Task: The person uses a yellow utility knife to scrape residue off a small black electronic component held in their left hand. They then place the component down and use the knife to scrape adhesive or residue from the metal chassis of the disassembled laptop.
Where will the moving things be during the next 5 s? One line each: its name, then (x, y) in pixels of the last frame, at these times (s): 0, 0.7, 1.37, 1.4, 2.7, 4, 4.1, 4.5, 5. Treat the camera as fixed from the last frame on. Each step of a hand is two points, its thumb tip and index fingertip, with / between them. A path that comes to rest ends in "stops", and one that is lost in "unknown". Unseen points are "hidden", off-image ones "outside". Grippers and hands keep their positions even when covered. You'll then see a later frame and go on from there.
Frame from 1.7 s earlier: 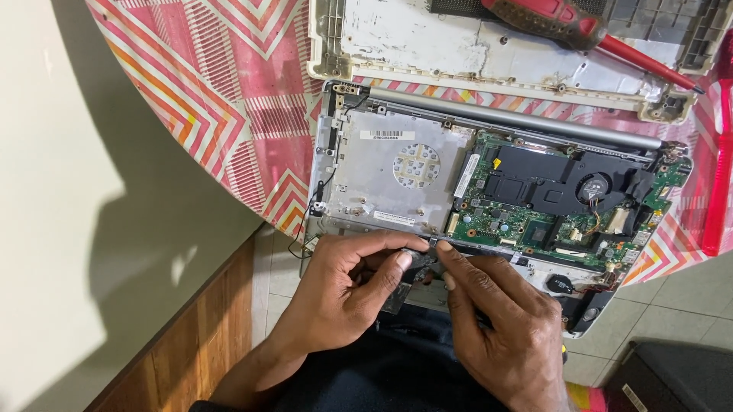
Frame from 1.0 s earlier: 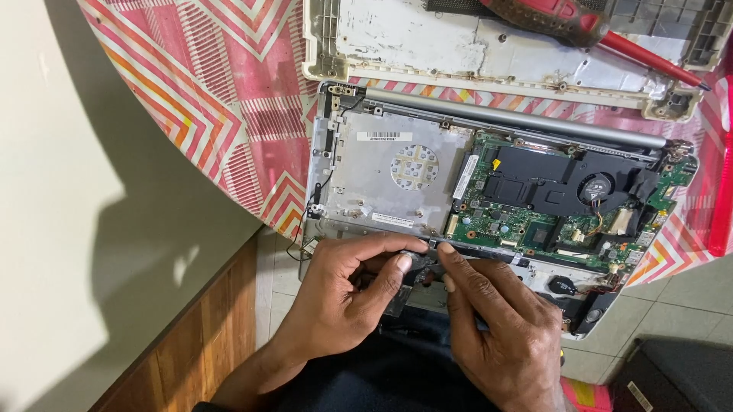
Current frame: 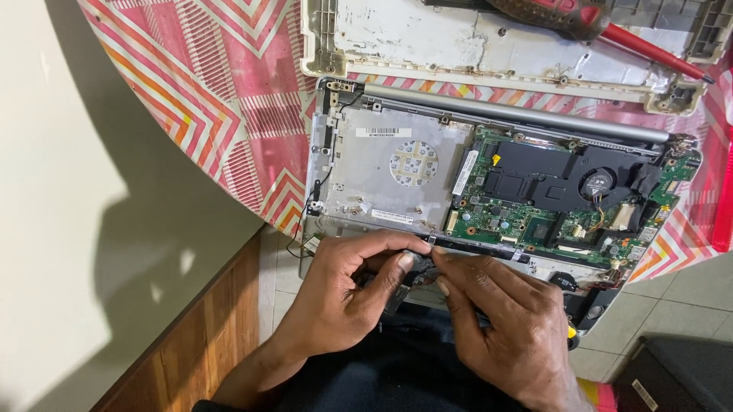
yellow and black utility knife: (570, 335) (545, 357) (458, 325) (458, 323) (434, 340) (423, 392) (422, 396) (417, 408) (468, 374)
right hand: (447, 276)/(434, 254) (425, 281)/(432, 278) (444, 284)/(429, 273) (440, 281)/(429, 272) (416, 286)/(409, 280) (415, 342)/(409, 348) (413, 346)/(406, 350) (406, 352)/(400, 365) (395, 373)/(388, 393)

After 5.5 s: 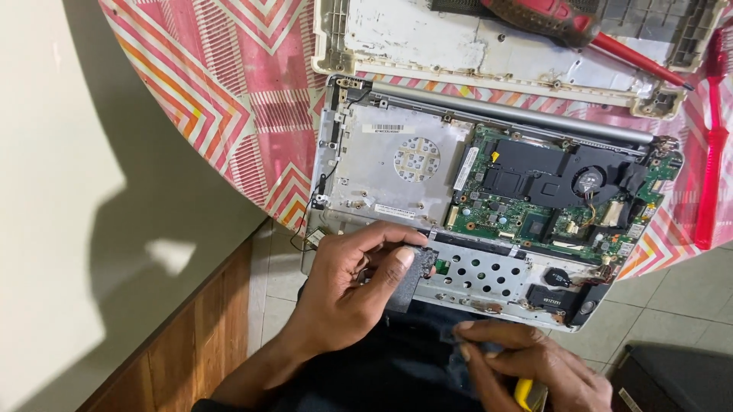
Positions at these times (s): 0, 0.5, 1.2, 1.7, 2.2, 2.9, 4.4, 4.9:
yellow and black utility knife: (528, 393) (695, 408) outside outside outside outside hidden hidden
small flat gray-black electronic component: (409, 279) (409, 281) (410, 286) (411, 284) (412, 285) (409, 283) (383, 268) (375, 266)
left hand: (410, 255)/(428, 245) (414, 249)/(428, 242) (415, 260)/(430, 247) (414, 257)/(430, 243) (415, 259)/(432, 245) (413, 257)/(429, 243) (373, 257)/(413, 238) (366, 250)/(410, 233)
right hand: (467, 343)/(486, 369) (631, 313)/(615, 317) outside outside outside outside outside unknown

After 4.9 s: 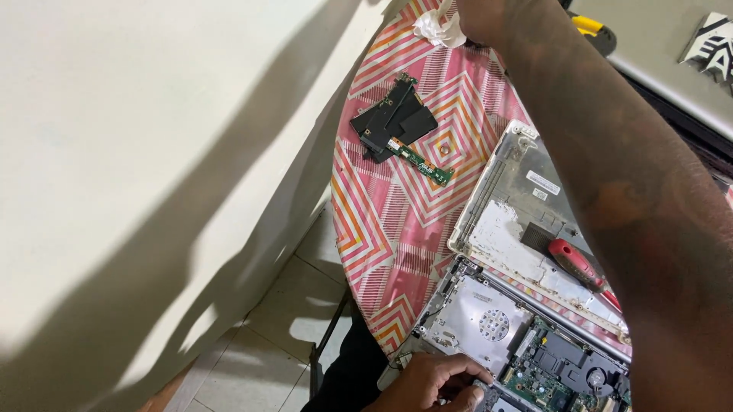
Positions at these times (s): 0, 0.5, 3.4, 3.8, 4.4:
yellow and black utility knife: (624, 92) (617, 139) hidden outside outside
small flat gray-black electronic component: (472, 398) outside hidden hidden hidden
small wired card with white label: hidden hidden (441, 376) (441, 376) (422, 360)
left hand: (480, 384)/(493, 378) outside/(506, 395) outside/(435, 406) (427, 396)/(414, 380) (416, 364)/(424, 345)

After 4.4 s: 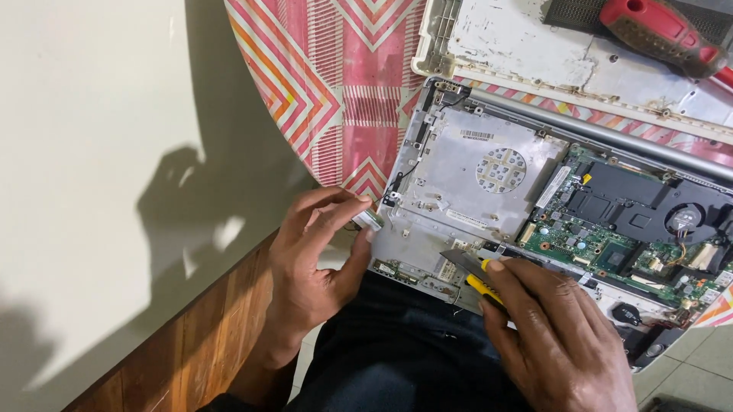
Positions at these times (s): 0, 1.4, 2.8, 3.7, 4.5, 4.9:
yellow and black utility knife: (486, 287) (479, 311) (495, 276) (494, 301) stops
small wired card with white label: (369, 220) (387, 236) stops
left hand: (366, 226)/(365, 202) (418, 277)/(426, 259) (443, 301)/(443, 235) (444, 285)/(427, 220) stops
right hand: (486, 300)/(491, 264) (514, 344)/(487, 289) (537, 301)/(504, 264) (538, 332)/(477, 299) (528, 325)/(472, 293) (523, 324)/(474, 292)

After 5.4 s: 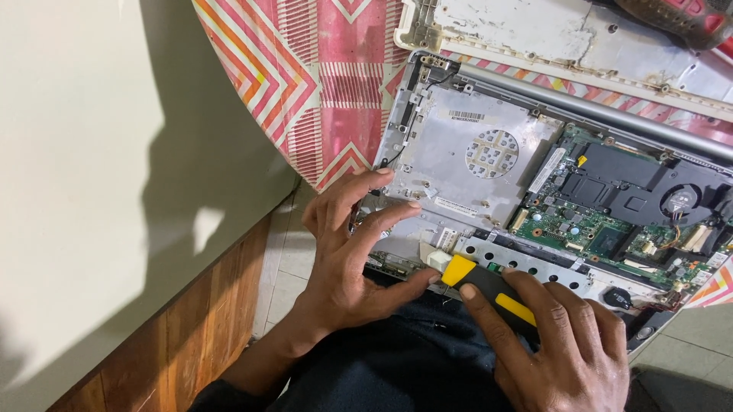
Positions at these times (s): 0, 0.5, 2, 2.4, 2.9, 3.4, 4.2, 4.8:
yellow and black utility knife: (482, 287) (481, 292) (479, 269) (478, 271) (481, 272) (477, 272) (534, 275) (506, 275)
left hand: (438, 270)/(418, 211) (436, 280)/(419, 211) (448, 299)/(436, 224) (447, 297)/(441, 229) (448, 297)/(439, 227) (450, 295)/(436, 240) (443, 292)/(435, 246) (438, 293)/(433, 238)
right hand: (502, 312)/(467, 281) (516, 326)/(466, 288) (517, 296)/(498, 263) (518, 298)/(494, 264) (519, 300)/(499, 268) (522, 302)/(492, 266) (570, 295)/(562, 268) (542, 297)/(530, 267)

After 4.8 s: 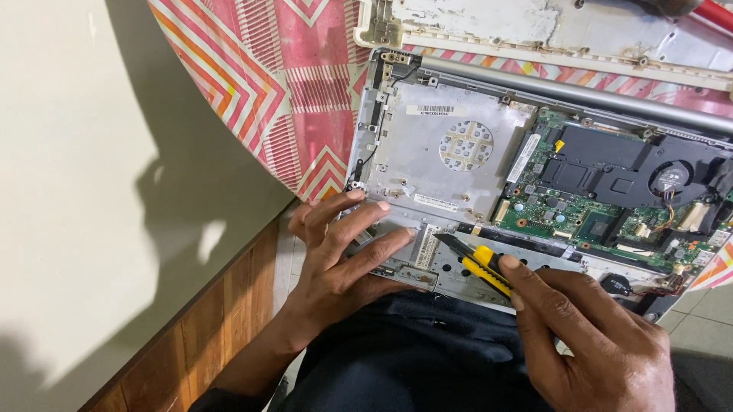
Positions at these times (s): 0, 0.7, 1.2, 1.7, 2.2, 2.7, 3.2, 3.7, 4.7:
yellow and black utility knife: (486, 267) (474, 268) stops
left hand: (418, 290)/(411, 234) (420, 287)/(404, 239) (417, 289)/(401, 236) (423, 287)/(393, 243) (419, 284)/(393, 234) (419, 284)/(401, 229) (419, 289)/(404, 234) (416, 288)/(405, 241) (421, 289)/(404, 243)
right hand: (525, 287)/(509, 257) (513, 285)/(498, 255) (510, 288)/(494, 253) stops

